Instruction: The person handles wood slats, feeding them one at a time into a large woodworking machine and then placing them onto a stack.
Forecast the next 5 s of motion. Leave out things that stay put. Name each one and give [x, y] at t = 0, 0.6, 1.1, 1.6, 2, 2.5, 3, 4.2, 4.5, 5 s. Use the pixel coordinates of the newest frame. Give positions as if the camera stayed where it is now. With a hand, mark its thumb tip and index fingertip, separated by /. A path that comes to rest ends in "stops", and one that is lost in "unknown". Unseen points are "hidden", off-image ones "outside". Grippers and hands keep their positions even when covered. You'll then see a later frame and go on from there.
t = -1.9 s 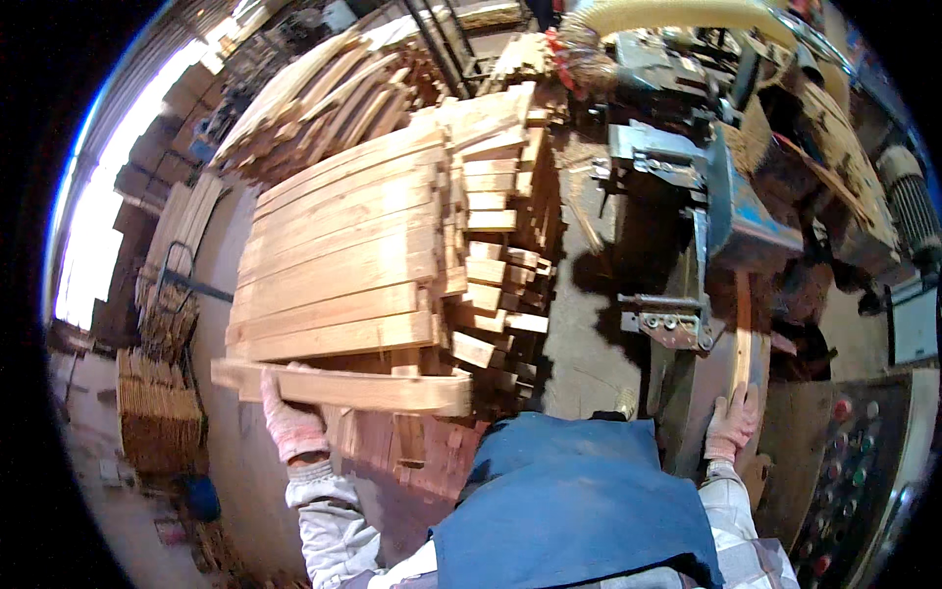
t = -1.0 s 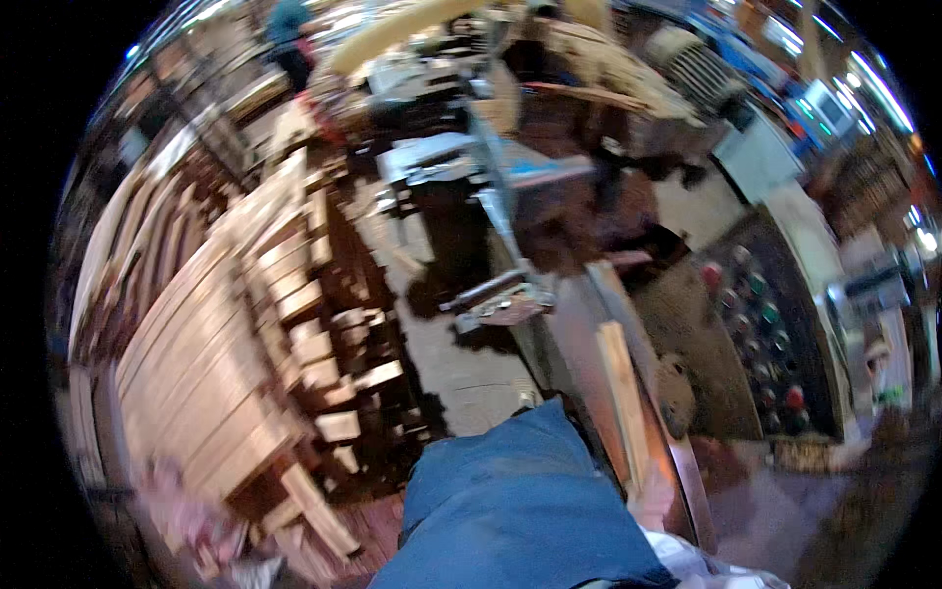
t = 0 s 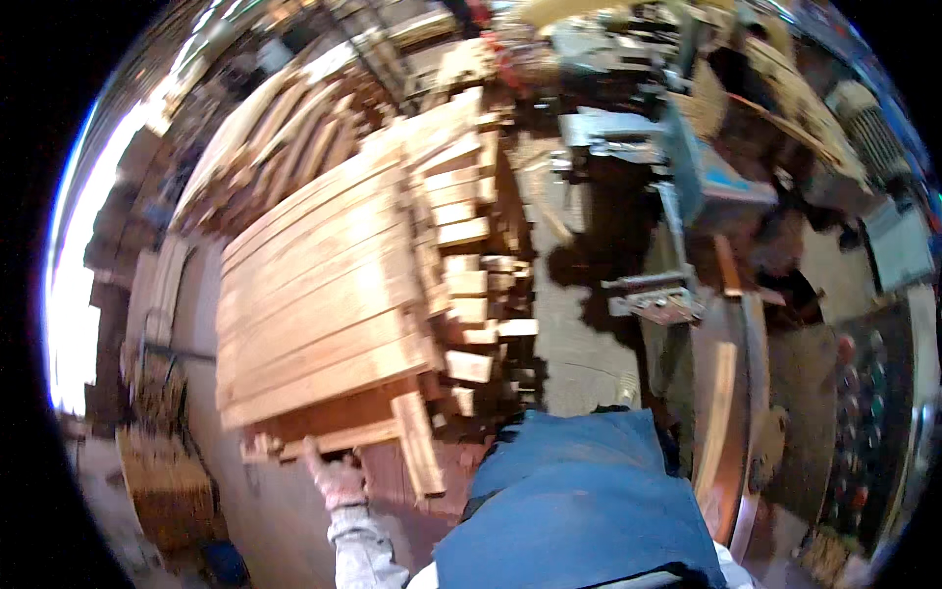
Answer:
wood slat: [715, 420] [738, 297] hidden hidden hidden hidden hidden hidden hidden hidden
wood slat: [336, 440] [253, 519] [374, 230] [720, 411] [729, 253] [707, 400] [723, 300] hidden hidden hidden
wood slat: [321, 389] [321, 389] [321, 389] [321, 389] [321, 389] [345, 373] [341, 338] [758, 351] [738, 269] [721, 400]
wood slat: hidden hidden hidden hidden hidden hidden [286, 197] [322, 199] [325, 191] [315, 197]
left hand: [310, 439]/[320, 434] [253, 539]/[233, 523] [453, 302]/[454, 283] [284, 360]/[269, 332] [278, 379]/[269, 366] [294, 395]/[282, 365] [317, 328]/[316, 292] [341, 171]/[326, 191] [341, 185]/[327, 180] [330, 207]/[336, 164]
right hand: [704, 495]/[719, 480] [730, 332]/[741, 309] [525, 381]/[534, 301] [700, 494]/[737, 478] [726, 345]/[759, 326] [697, 488]/[720, 470] [722, 358]/[733, 339] [733, 433]/[759, 422] [718, 353]/[752, 332] [700, 484]/[728, 465]

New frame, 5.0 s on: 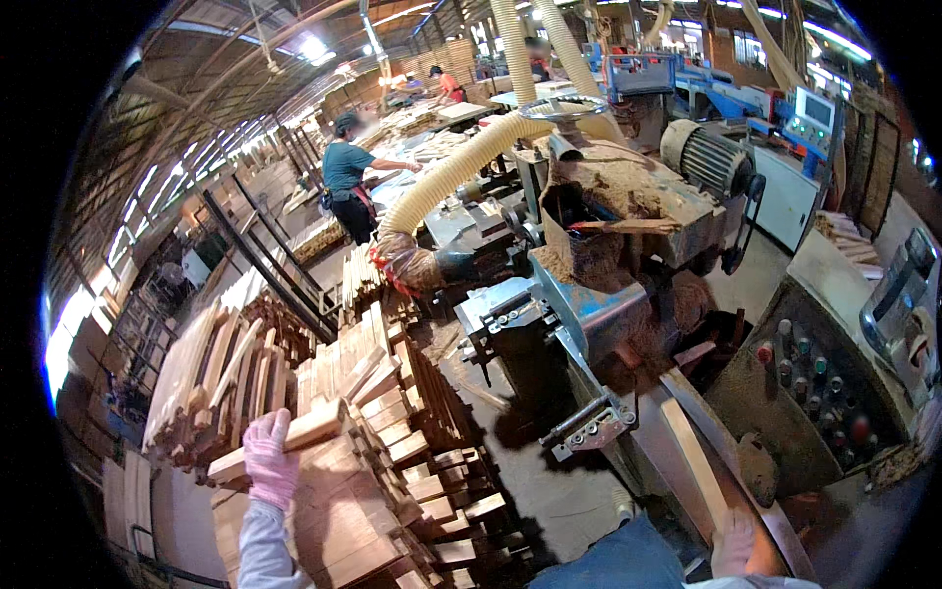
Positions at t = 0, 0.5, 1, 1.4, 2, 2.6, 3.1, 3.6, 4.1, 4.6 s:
wood slat: [696, 465] [652, 392] hidden hidden hidden hidden hidden hidden hidden hidden
wood slat: [280, 440] [432, 364] [670, 464] [702, 436] [684, 443] [665, 401] [656, 384] hidden hidden hidden
wood slat: hidden hidden hidden hidden hidden [334, 546] [532, 414] [707, 455] [649, 378] [697, 453]
left hand: [293, 447]/[289, 411] [490, 417]/[499, 396] [564, 458]/[581, 404] [321, 528]/[300, 508] [342, 578]/[311, 545] [331, 549]/[315, 514] [580, 458]/[599, 433] [315, 490]/[301, 465] [313, 570]/[291, 542] [314, 562]/[298, 532]
right hand: [717, 536]/[732, 507] [641, 427]/[650, 396] [708, 543]/[725, 509] [717, 521]/[742, 492] [706, 519]/[723, 490] [682, 458]/[690, 441] [604, 506]/[612, 452] [713, 537]/[737, 509] [667, 455]/[682, 426] [715, 531]/[724, 510]

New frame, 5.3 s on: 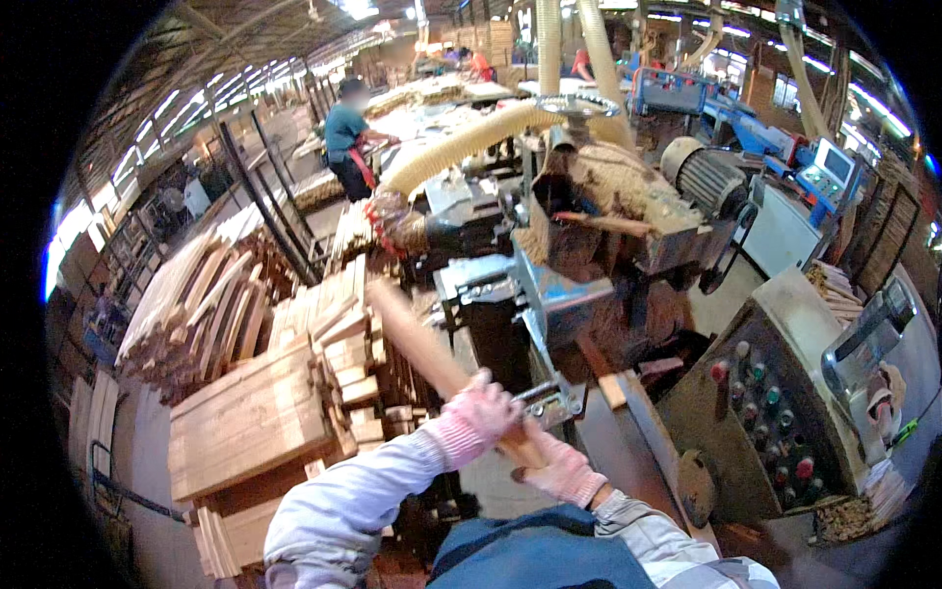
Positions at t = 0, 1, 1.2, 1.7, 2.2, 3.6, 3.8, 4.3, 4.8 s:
wood slat: [449, 375] [601, 361] [619, 443] [619, 404] [615, 391] hidden hidden hidden hidden
wood slat: [253, 465] [254, 459] [261, 456] [310, 434] [506, 397] [651, 427] [658, 446] [668, 468] [613, 383]
left hand: [496, 421]/[510, 402] [242, 493]/[221, 449] [236, 484]/[215, 445] [236, 439]/[243, 396] [488, 381]/[526, 369] [587, 581]/[582, 585] [581, 578]/[575, 582] [554, 568]/[555, 568] [549, 519]/[547, 508]
right hand: [515, 474]/[531, 412] [625, 443]/[646, 418] [644, 519]/[659, 493] [637, 469]/[642, 446] [541, 469]/[559, 410] [641, 477]/[650, 459] [648, 491]/[658, 475] [666, 507]/[677, 494] [635, 433]/[636, 412]

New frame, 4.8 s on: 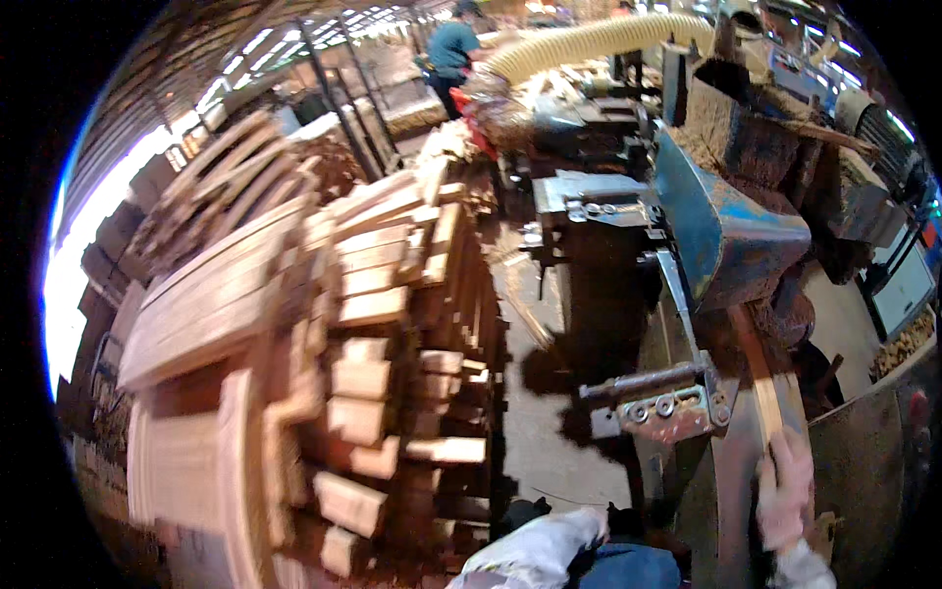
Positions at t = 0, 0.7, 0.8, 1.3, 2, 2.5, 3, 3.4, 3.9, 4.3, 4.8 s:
wood slat: [199, 350] [199, 350] [185, 340] [232, 390] [834, 448] [776, 431] [789, 445] [772, 418] hidden hidden hidden
wood slat: hidden hidden [147, 387] [147, 387] [147, 387] [241, 267] [234, 273] [389, 375] [759, 537] [825, 430] [784, 421]
wood slat: hidden hidden hidden hidden hidden hidden hidden [174, 324] [174, 324] [198, 282] [238, 249]
left hand: [599, 545]/[600, 528] [221, 331]/[227, 261] [208, 337]/[209, 282] [457, 441]/[489, 399] [258, 467]/[240, 369] [199, 333]/[195, 271] [215, 299]/[215, 246] [475, 396]/[502, 357] [614, 285]/[658, 247] [244, 255]/[244, 228] [212, 257]/[220, 240]
right hand: [770, 466]/[782, 435] [716, 457]/[728, 423] [691, 439]/[702, 396] [502, 558]/[562, 441] [767, 562]/[818, 536] [744, 548]/[788, 512] [767, 540]/[779, 518] [695, 468]/[725, 410] outside [767, 550]/[816, 520] [743, 546]/[784, 514]

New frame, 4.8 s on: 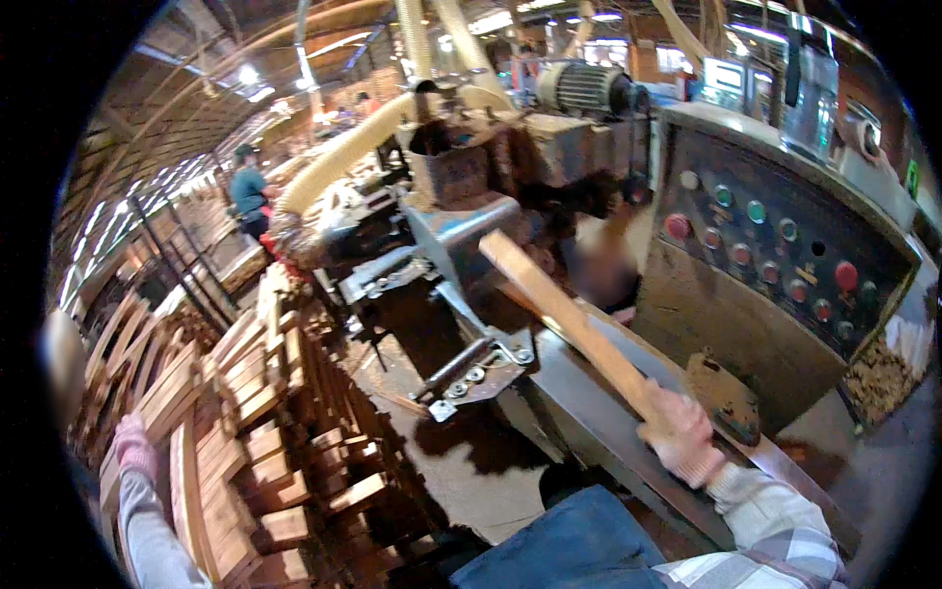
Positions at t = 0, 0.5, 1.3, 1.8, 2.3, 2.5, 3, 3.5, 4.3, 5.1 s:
wood slat: [575, 327] [592, 349] [498, 303] hidden hidden hidden hidden hidden hidden hidden
wood slat: [155, 417] [155, 409] [621, 391] [597, 278] [612, 379] [645, 401] [534, 322] hidden hidden hidden
wood slat: hidden hidden [130, 441] [168, 395] [178, 384] [161, 392] [167, 365] [608, 375] [538, 231] [581, 343]
wood slat: hidden hidden hidden hidden hidden hidden [117, 433] [117, 433] [182, 374] [161, 365]
left hand: [137, 431]/[137, 415] [136, 412]/[135, 388] [347, 293]/[340, 282] [151, 404]/[147, 393] [151, 393]/[150, 384] [139, 399]/[141, 385] [270, 350]/[265, 335] [311, 287]/[334, 252] [162, 397]/[158, 388] [176, 357]/[178, 337]
right hand: [646, 435]/[655, 388] [664, 431]/[656, 410] [701, 494]/[710, 435] [639, 399]/[656, 350] [677, 480]/[685, 434] [707, 492]/[704, 464] [579, 381]/[576, 344] [681, 490]/[693, 425] [605, 369]/[626, 321] [651, 412]/[643, 393]

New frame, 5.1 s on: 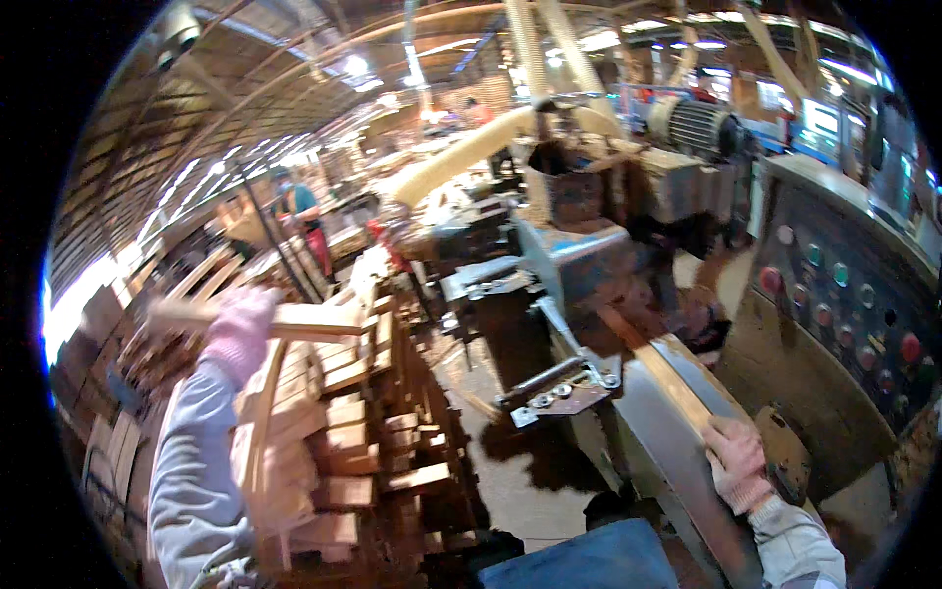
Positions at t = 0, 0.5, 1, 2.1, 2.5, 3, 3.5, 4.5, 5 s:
wood slat: [258, 320] [543, 321] [738, 426] [697, 430] [655, 367] hidden hidden hidden hidden
wood slat: [150, 493] [150, 493] hidden [162, 430] [230, 373] [633, 448] [691, 350] [679, 388] [656, 360]
wood slat: [262, 420] [262, 420] [262, 420] [262, 420] [262, 420] [262, 420] [264, 396] [331, 355] [522, 392]
left hand: [271, 315]/[277, 299] [620, 382]/[618, 369] [300, 298]/[311, 267] [152, 466]/[141, 443] [164, 422]/[165, 374] [545, 416]/[596, 362] [290, 395]/[275, 352] [290, 408]/[299, 356] [560, 431]/[609, 408]
right hand: [712, 454]/[709, 435] [637, 466]/[656, 400] [771, 543]/[791, 507] [743, 521]/[747, 500] [652, 416]/[654, 380] [711, 535]/[731, 471] [732, 475]/[756, 432] [722, 462]/[717, 438] [658, 507]/[666, 443]

